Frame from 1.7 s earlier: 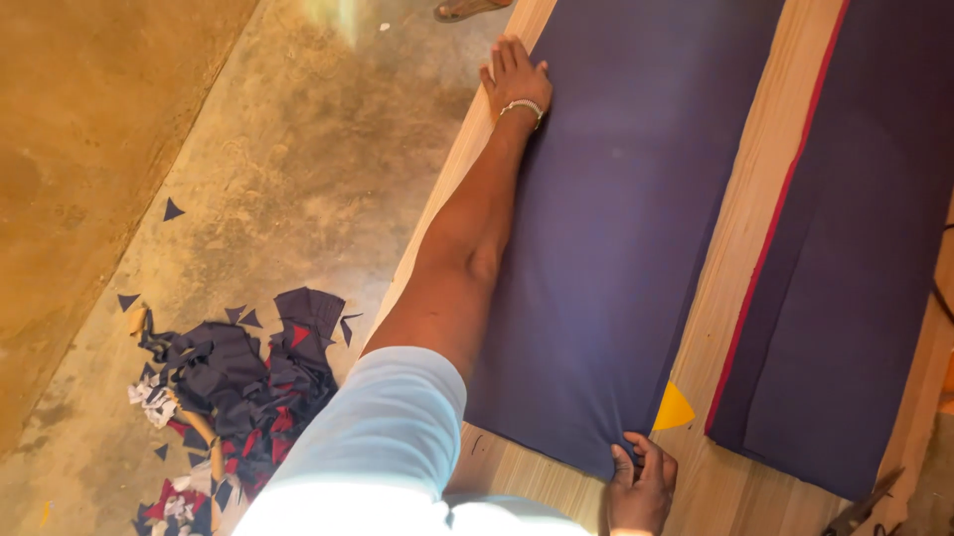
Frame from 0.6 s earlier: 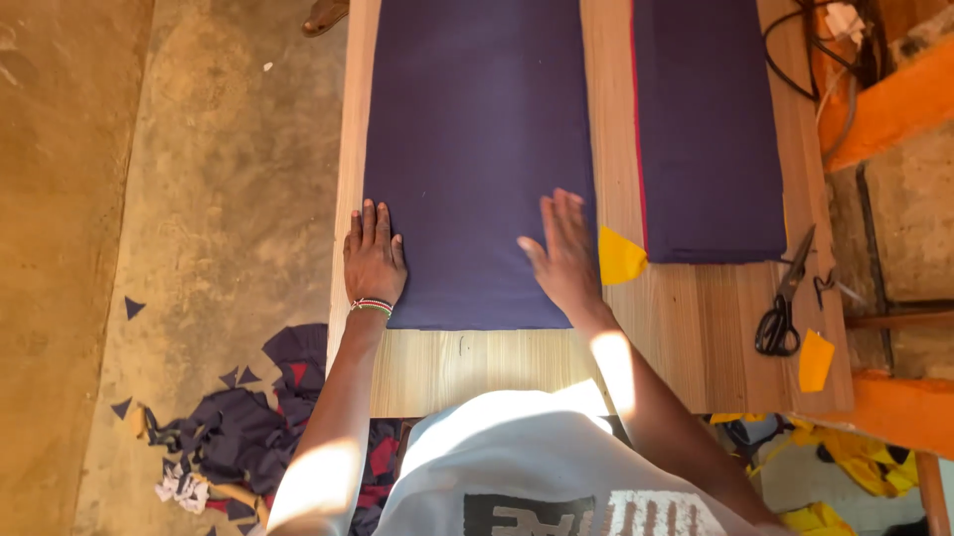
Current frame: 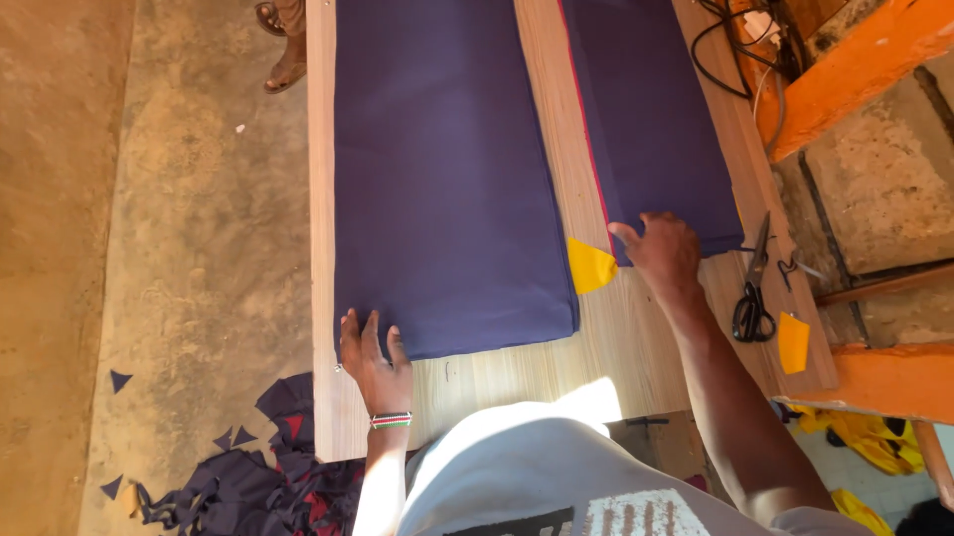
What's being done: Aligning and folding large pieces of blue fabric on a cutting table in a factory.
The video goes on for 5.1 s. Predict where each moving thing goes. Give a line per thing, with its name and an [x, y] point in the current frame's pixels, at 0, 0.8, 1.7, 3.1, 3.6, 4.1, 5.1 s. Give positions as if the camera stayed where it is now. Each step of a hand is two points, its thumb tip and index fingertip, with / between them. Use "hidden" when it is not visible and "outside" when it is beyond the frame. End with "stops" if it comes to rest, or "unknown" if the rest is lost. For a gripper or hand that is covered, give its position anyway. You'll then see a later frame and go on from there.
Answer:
navy blue fabric panel: [653, 127] [476, 133] [411, 215] [281, 294] stops
navy blue fabric panel: hidden [633, 107] [633, 107] [635, 95] [553, 110] [518, 112] [474, 110]
left hand: [395, 325]/[375, 308] [479, 250]/[472, 236] [363, 322]/[358, 318] [340, 364]/[341, 359] [460, 257]/[452, 246] [439, 233]/[420, 229] [375, 252]/[382, 246]
right hand: [623, 224]/[642, 223] [510, 240]/[528, 227] [571, 305]/[578, 298] [646, 235]/[656, 234] [548, 241]/[568, 235] [663, 221]/[678, 225] [619, 192]/[613, 191]

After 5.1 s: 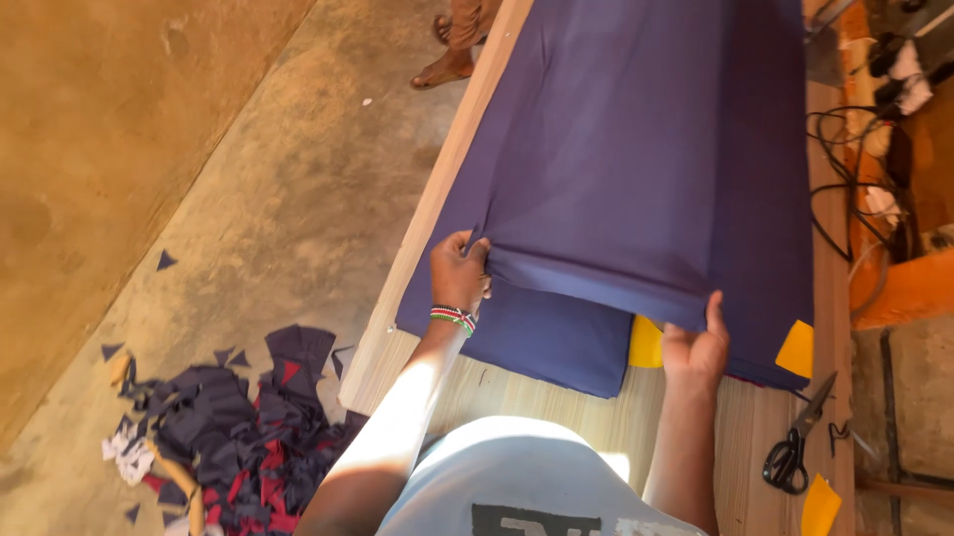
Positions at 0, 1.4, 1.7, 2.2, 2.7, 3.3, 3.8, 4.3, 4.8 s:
navy blue fabric panel: [619, 164] [565, 223] [560, 222] [547, 221] [547, 221] [547, 221] [547, 221] hidden hidden
navy blue fabric panel: [765, 194] [765, 194] [765, 194] [765, 194] [763, 231] [604, 174] [563, 209] [554, 221] [551, 223]
left hand: [484, 242]/[490, 240] [410, 309]/[413, 313] [408, 309]/[408, 315] [402, 312]/[398, 314] [388, 325]/[387, 321] [585, 269]/[586, 266] [430, 285]/[432, 287] [432, 301]/[429, 307] [416, 308]/[419, 316]
right hand: [715, 287]/[708, 284] [630, 377]/[632, 380] [619, 377]/[624, 385] [692, 344]/[720, 340] [714, 338]/[731, 341] [581, 300]/[595, 303] [644, 359]/[645, 369] [622, 377]/[624, 384] [616, 376]/[619, 387]

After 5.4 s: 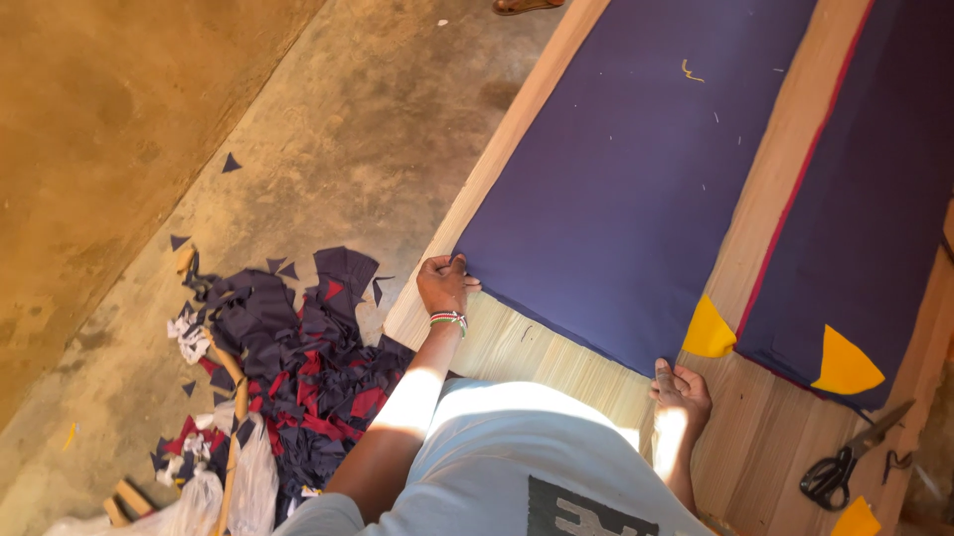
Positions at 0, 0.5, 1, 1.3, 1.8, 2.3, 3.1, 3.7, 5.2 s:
navy blue fabric panel: [634, 186] [649, 171] [649, 171] [649, 171] [649, 171] [649, 171] [649, 171] [649, 171] hidden
navy blue fabric panel: [865, 208] [868, 237] [874, 234] [774, 167] [754, 167] [898, 192] [734, 141] [727, 110] [645, 186]
yellow fabric scrap: [707, 331] [707, 331] [707, 331] [707, 331] [707, 331] [707, 331] [695, 339] [711, 451] [711, 451]
yellow fabric scrap: [845, 365] [845, 365] [856, 340] [696, 321] [689, 329] [689, 329] [690, 348] [724, 440] [724, 440]
left hand: [461, 255]/[457, 263] [447, 260]/[442, 262] [446, 254]/[443, 250] [701, 260]/[695, 247] [721, 278]/[701, 280] [902, 225]/[856, 234] [803, 152]/[776, 173] [775, 145]/[762, 136] [472, 242]/[454, 240]
right hand: [661, 361]/[670, 367] [779, 336]/[784, 338] [795, 322]/[799, 326] [697, 276]/[702, 272] [750, 298]/[746, 298] [767, 283]/[759, 285] [702, 352]/[713, 329] [704, 247]/[686, 256] [695, 346]/[699, 351]

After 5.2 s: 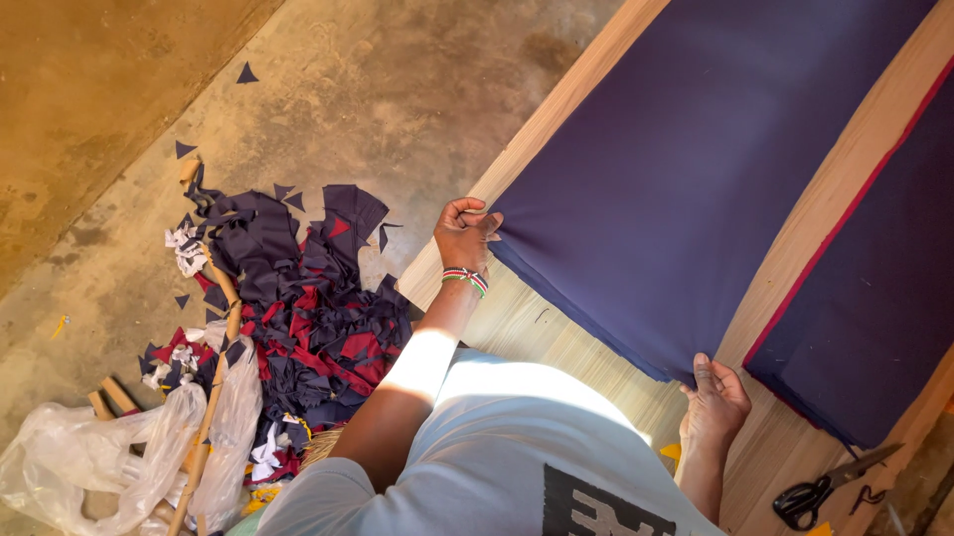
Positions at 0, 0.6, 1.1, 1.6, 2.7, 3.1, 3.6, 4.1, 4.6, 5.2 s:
navy blue fabric panel: [693, 186] [686, 193] [665, 186] [665, 186] [665, 186] hidden hidden hidden hidden hidden
navy blue fabric panel: [879, 290] [879, 290] [879, 290] [919, 278] [737, 195] [699, 206] [702, 212] [718, 165] stops
navy blue fabric panel: hidden hidden hidden hidden [908, 292] [908, 292] [908, 292] [908, 292] [918, 287] [798, 178]
left hand: [499, 212]/[480, 206] [489, 220]/[473, 216] [478, 225]/[478, 215] [456, 229]/[459, 223] [576, 210]/[571, 197] [493, 210]/[491, 210] [481, 217]/[478, 219] [470, 219]/[468, 218] [458, 205]/[457, 198] [712, 272]/[699, 257]
right hand: [703, 357]/[704, 362] [684, 351]/[690, 359] [715, 357]/[728, 362] [792, 362]/[797, 361] [724, 316]/[725, 319] [684, 363]/[687, 363] [673, 361]/[677, 368] [716, 372]/[728, 374] [785, 363]/[793, 367] [690, 284]/[701, 292]

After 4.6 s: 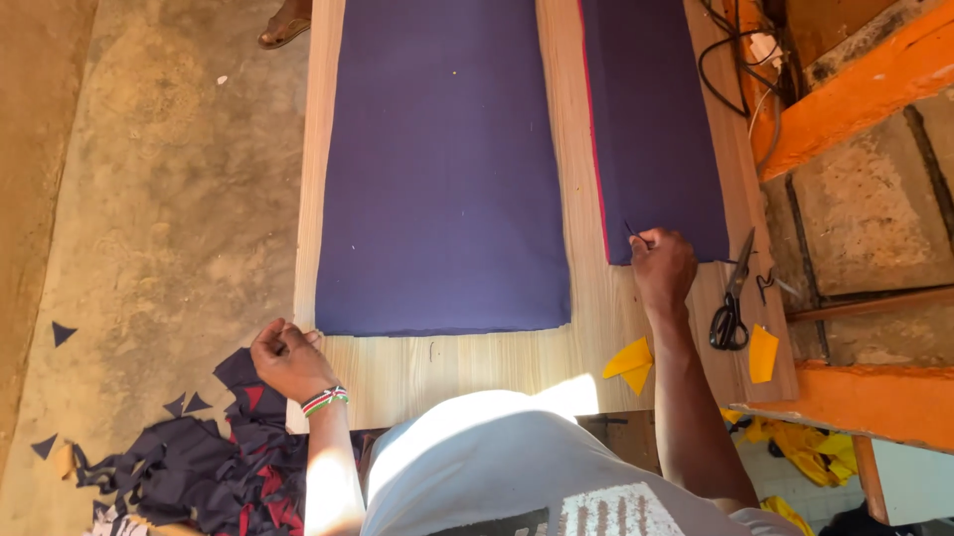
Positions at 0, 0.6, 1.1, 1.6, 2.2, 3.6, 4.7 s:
navy blue fabric panel: [653, 131] [499, 126] [536, 143] [505, 103] [463, 153] [456, 179] [444, 172]
left hand: [288, 327]/[281, 323] [510, 230]/[499, 223] [446, 208]/[439, 204] [524, 185]/[523, 182] [345, 251]/[351, 235] [332, 301]/[332, 303] [321, 331]/[317, 330]
right hand: [632, 243]/[639, 241] [510, 247]/[525, 245] [624, 236]/[637, 237] [559, 169]/[528, 174] [593, 220]/[560, 204] [571, 297]/[576, 300] [634, 237]/[638, 235]

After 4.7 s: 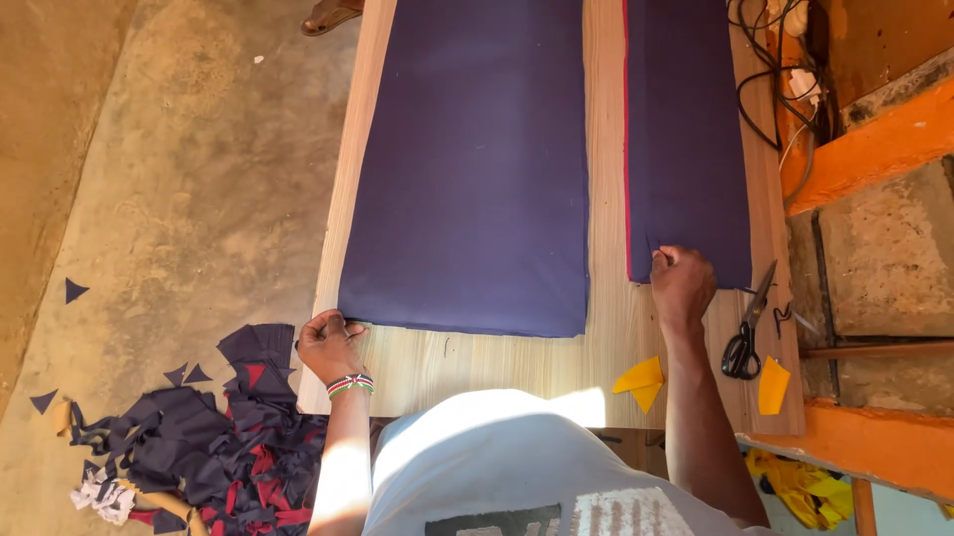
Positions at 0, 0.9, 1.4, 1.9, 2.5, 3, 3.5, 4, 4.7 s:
navy blue fabric panel: [683, 141] [496, 134] [490, 179] [479, 183] [474, 172] stops
navy blue fabric panel: hidden [677, 147] [677, 147] [677, 147] [677, 147] [685, 150] [652, 133] [560, 132] [552, 118]
left hand: [335, 316]/[332, 315] [490, 209]/[490, 207] [369, 275]/[370, 272] [350, 292]/[351, 298] [340, 293]/[335, 299] [328, 313]/[327, 310] [397, 252]/[396, 247] [462, 214]/[459, 219] [551, 188]/[569, 183]
right hand: [656, 256]/[659, 254] [520, 246]/[531, 240] [600, 301]/[608, 300] [576, 306]/[586, 305] [630, 268]/[653, 258] [660, 255]/[666, 253] [624, 235]/[634, 237] [667, 242]/[674, 240] [617, 184]/[578, 173]

